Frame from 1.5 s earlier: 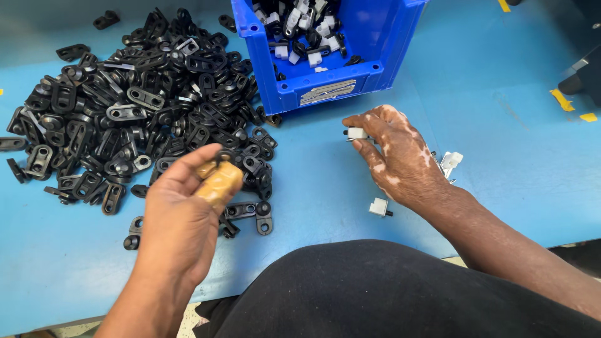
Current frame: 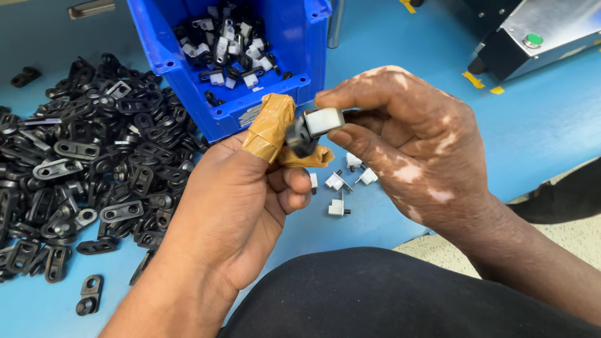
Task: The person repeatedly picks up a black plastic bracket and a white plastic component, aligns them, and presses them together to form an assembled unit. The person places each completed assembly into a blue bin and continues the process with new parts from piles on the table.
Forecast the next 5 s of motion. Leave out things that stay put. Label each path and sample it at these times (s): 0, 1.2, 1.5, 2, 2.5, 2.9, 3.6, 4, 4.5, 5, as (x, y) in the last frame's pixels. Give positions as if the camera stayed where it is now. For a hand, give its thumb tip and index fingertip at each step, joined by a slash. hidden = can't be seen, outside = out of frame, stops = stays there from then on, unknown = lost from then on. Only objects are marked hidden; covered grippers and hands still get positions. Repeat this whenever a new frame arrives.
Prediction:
white plastic component: (324, 120) (294, 137) (290, 96) (308, 105) (345, 96) (351, 98) (340, 93) (341, 105) (319, 137) (316, 116)
black plastic bracket: (300, 136) (263, 140) (268, 119) (290, 162) (300, 126) (297, 118) (298, 73) (309, 67) (320, 100) (307, 90)
left hand: (276, 118)/(301, 132) (241, 138)/(269, 140) (275, 142)/(263, 86) (278, 124)/(274, 85) (262, 132)/(261, 107) (263, 128)/(263, 101) (276, 126)/(253, 70) (286, 89)/(273, 32) (287, 108)/(284, 46) (266, 150)/(260, 86)
right hand: (340, 141)/(334, 112) (302, 142)/(288, 119) (288, 108)/(283, 83) (314, 150)/(328, 96) (322, 128)/(352, 76) (314, 136)/(325, 94) (318, 115)/(340, 85) (315, 125)/(347, 81) (296, 171)/(354, 88) (310, 153)/(354, 98)

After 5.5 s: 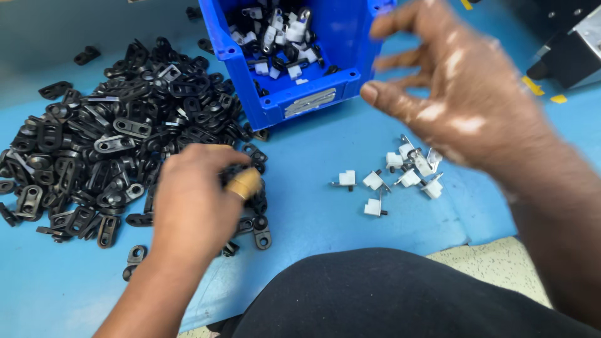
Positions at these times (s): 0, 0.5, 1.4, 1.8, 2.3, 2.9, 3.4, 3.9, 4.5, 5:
white plastic component: (347, 178) (339, 153) (354, 100) (350, 88) (356, 71) (374, 73) (388, 81) (377, 107) (366, 130) (325, 30)
black plastic bracket: hidden (254, 165) (318, 108) (361, 129) (336, 124) (338, 99) (341, 88) (345, 78) (370, 92) hidden
left hand: (239, 183)/(242, 160) (236, 169)/(242, 145) (293, 107)/(325, 116) (330, 107)/(327, 72) (323, 111)/(318, 67) (302, 103)/(299, 71) (311, 118)/(292, 53) (312, 114)/(310, 43) (353, 89)/(340, 23) (234, 190)/(235, 164)
right hand: (366, 95)/(381, 38) (346, 167)/(339, 156) (362, 114)/(360, 78) (355, 105)/(341, 73) (338, 108)/(355, 42) (359, 102)/(395, 47) (341, 92)/(363, 69) (346, 113)/(374, 78) (335, 171)/(390, 91) (355, 81)/outside

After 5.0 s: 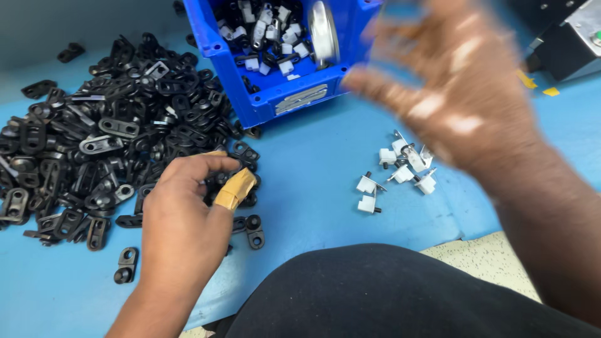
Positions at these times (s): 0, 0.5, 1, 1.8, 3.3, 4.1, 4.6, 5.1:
white plastic component: hidden hidden hidden (431, 158) (343, 152) (322, 130) (320, 136) (341, 106)
black plastic bracket: hidden (246, 166) (270, 180) (308, 210) (306, 156) (313, 168) (321, 170) (307, 126)
left hand: (231, 193)/(232, 168) (250, 183)/(248, 156) (261, 199)/(271, 159) (296, 241)/(306, 186) (283, 171)/(308, 170) (299, 173)/(300, 132) (286, 150)/(297, 120) (325, 153)/(310, 86)
right hand: (353, 88)/(389, 5) (399, 153)/(412, 134) (383, 144)/(377, 132) (409, 152)/(407, 142) (347, 178)/(350, 144) (312, 156)/(321, 130) (305, 154)/(307, 122) (334, 133)/(335, 96)

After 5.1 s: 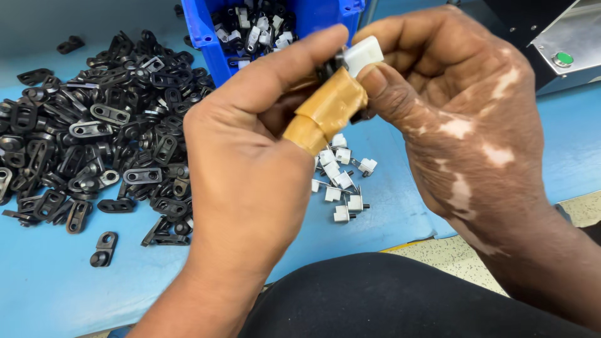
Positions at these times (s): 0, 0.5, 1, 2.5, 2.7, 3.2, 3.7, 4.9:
white plastic component: (362, 56) (388, 74) (367, 123) (328, 123) (328, 144) (344, 118) (311, 57) (311, 57)
black plastic bracket: (331, 70) (356, 120) (336, 160) (303, 96) (332, 98) (347, 71) hidden hidden
black and white assembled unit: hidden hidden (61, 290) (61, 290) (61, 290) (61, 290) (89, 268) (305, 101)
left hand: (347, 97)/(336, 30) (325, 109)/(326, 85) (339, 119)/(330, 87) (278, 97)/(266, 31) (312, 90)/(296, 38) (298, 133)/(292, 47) (97, 283)/(85, 252) (267, 137)/(266, 67)
right hand: (361, 72)/(361, 40) (369, 119)/(411, 59) (347, 153)/(387, 93) (326, 163)/(362, 112) (298, 178)/(355, 112) (297, 166)/(350, 91) (325, 129)/(328, 89) (297, 149)/(314, 73)

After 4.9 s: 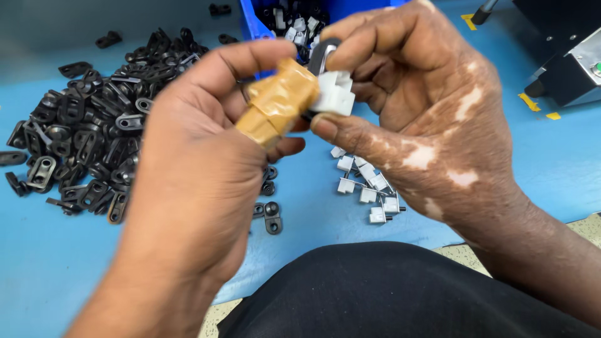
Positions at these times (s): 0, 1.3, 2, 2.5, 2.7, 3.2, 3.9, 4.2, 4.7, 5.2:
white plastic component: (338, 151) (335, 145) (374, 120) (356, 96) (340, 108) (360, 94) (357, 74) (351, 75) (375, 85) (394, 71)
black plastic bracket: hidden (269, 183) (329, 139) (337, 144) (327, 124) (333, 124) (341, 100) (332, 93) (344, 110) (335, 90)
left hand: (291, 119)/(293, 52) (274, 198)/(266, 170) (307, 148)/(321, 115) (315, 133)/(333, 114) (296, 111)/(318, 95) (297, 107)/(323, 115) (325, 119)/(320, 66) (299, 119)/(301, 83) (336, 98)/(337, 75) (291, 87)/(301, 66)
right hand: (321, 130)/(341, 55) (333, 148)/(335, 138) (358, 137)/(355, 109) (339, 117)/(333, 67) (341, 122)/(319, 87) (363, 115)/(370, 86) (361, 89)/(364, 70) (349, 104)/(360, 46) (351, 117)/(390, 67) (356, 104)/(370, 79)

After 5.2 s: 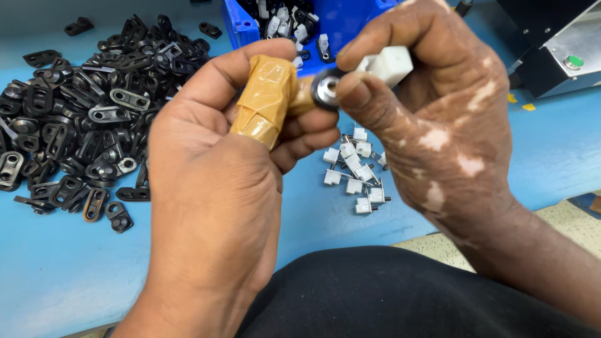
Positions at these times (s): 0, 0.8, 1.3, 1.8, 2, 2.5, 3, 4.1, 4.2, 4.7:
white plastic component: (386, 67) (322, 117) (321, 129) (325, 161) (336, 147) (323, 29) hidden hidden hidden hidden
black plastic bracket: (327, 88) (302, 122) (308, 103) (324, 125) (327, 114) (313, 20) hidden hidden hidden hidden
white plastic component: (332, 177) (332, 177) (332, 177) (332, 177) (332, 177) (332, 177) (332, 169) (304, 157) (299, 163) (299, 106)
black plastic bracket: hidden hidden hidden hidden hidden hidden (249, 168) (279, 173) (266, 161) (281, 123)
left hand: (280, 85)/(290, 61) (290, 103)/(261, 59) (278, 88)/(275, 42) (297, 144)/(296, 91) (280, 167)/(281, 99) (247, 177)/(239, 161) (237, 182)/(236, 164) (267, 161)/(293, 171) (262, 171)/(283, 173) (293, 140)/(282, 73)
right hand: (350, 103)/(363, 76) (310, 147)/(326, 102) (313, 168)/(344, 103) (297, 195)/(341, 119) (315, 196)/(361, 119) (389, 69)/(402, 30) (330, 179)/(328, 159) (314, 174)/(308, 142) (312, 177)/(304, 147) (303, 117)/(296, 102)

